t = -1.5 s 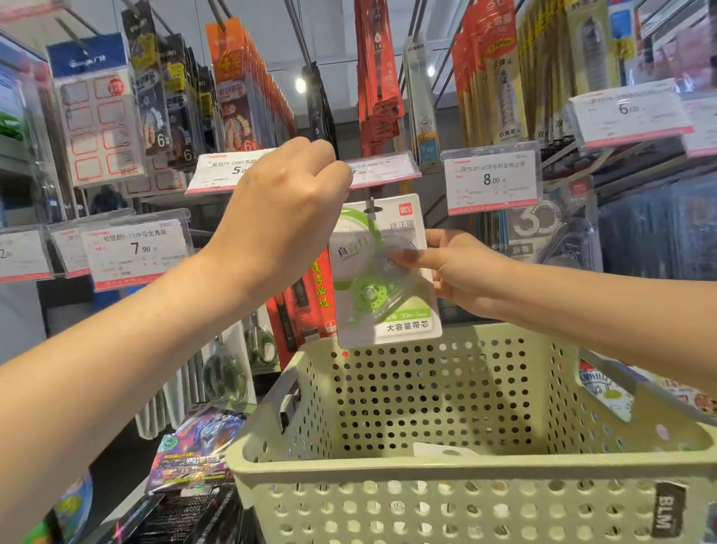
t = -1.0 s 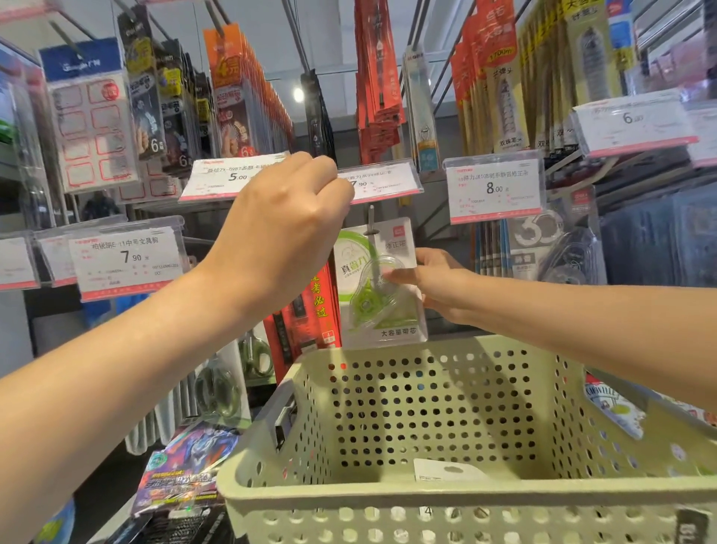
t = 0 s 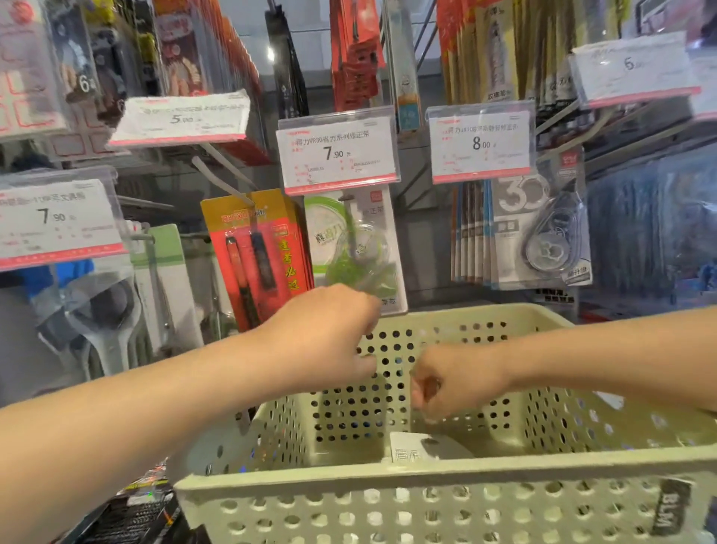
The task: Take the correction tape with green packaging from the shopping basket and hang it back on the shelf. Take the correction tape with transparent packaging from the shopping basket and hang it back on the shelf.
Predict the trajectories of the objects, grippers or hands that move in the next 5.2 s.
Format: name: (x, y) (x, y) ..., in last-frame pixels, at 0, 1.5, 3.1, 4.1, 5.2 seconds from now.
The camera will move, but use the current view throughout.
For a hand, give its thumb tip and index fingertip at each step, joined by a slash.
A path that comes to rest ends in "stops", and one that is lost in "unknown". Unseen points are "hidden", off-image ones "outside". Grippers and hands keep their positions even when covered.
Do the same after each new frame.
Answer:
beige 40m transparent correction tape pack: (428, 449) (349, 371) (312, 336) (285, 298) (373, 315)
gray and white 30m correction tape pack: hidden (413, 457) (368, 456) (405, 395) (457, 306)
left hand: (384, 352)/(374, 327) (355, 376)/(370, 346) (340, 341)/(337, 310) (313, 291)/(306, 290) (361, 292)/(368, 272)
right hand: (420, 408)/(421, 414) (376, 279)/(367, 294) (407, 497)/(400, 466) (416, 351)/(407, 351) (427, 321)/(403, 312)

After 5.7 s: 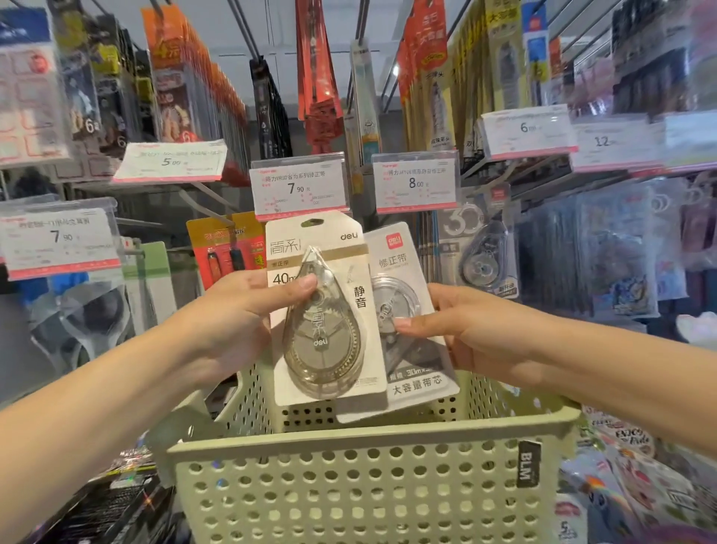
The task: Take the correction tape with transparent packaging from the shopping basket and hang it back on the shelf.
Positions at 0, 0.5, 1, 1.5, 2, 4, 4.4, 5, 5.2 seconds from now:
beige 40m transparent correction tape pack: (325, 308) (316, 313) (351, 326) (363, 301) (366, 276) (377, 291) (386, 290) (421, 280) (427, 278)
gray and white 30m correction tape pack: (401, 323) (444, 322) (490, 294) (502, 286) (482, 271) hidden (424, 254) stops
8.00 price tag holder: (416, 183) (416, 183) (416, 183) (416, 183) (422, 167) stops
left hand: (319, 287)/(335, 280) (339, 258)/(346, 258) (371, 246)/(381, 275) (391, 198)/(405, 220) (387, 173)/(399, 202) (393, 198)/(404, 224) (398, 198)/(407, 217) (400, 203)/(415, 216) (395, 203)/(419, 207)
right hand: (390, 330)/(373, 312) (428, 327)/(411, 319) (464, 303)/(454, 298) (463, 296)/(449, 291) (444, 279)/(433, 265) unknown

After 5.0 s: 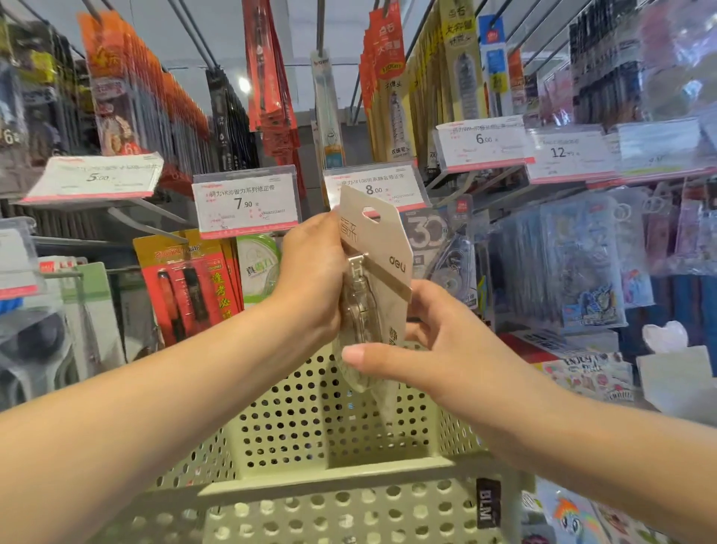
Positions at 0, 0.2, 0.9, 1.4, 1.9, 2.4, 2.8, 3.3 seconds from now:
beige 40m transparent correction tape pack: (372, 301) (382, 297) (436, 338) (381, 288) (372, 281) (364, 282) stops
left hand: (353, 218)/(365, 233) (348, 217)/(373, 222) (344, 199)/(344, 205) (339, 197)/(343, 204) (339, 198)/(341, 206) stops
right hand: (339, 358)/(359, 282) (365, 332)/(364, 298) (444, 330)/(428, 326) (387, 278)/(382, 271) (379, 272)/(372, 261) (358, 275)/(373, 264) (367, 273)/(370, 270) (371, 272)/(384, 261)

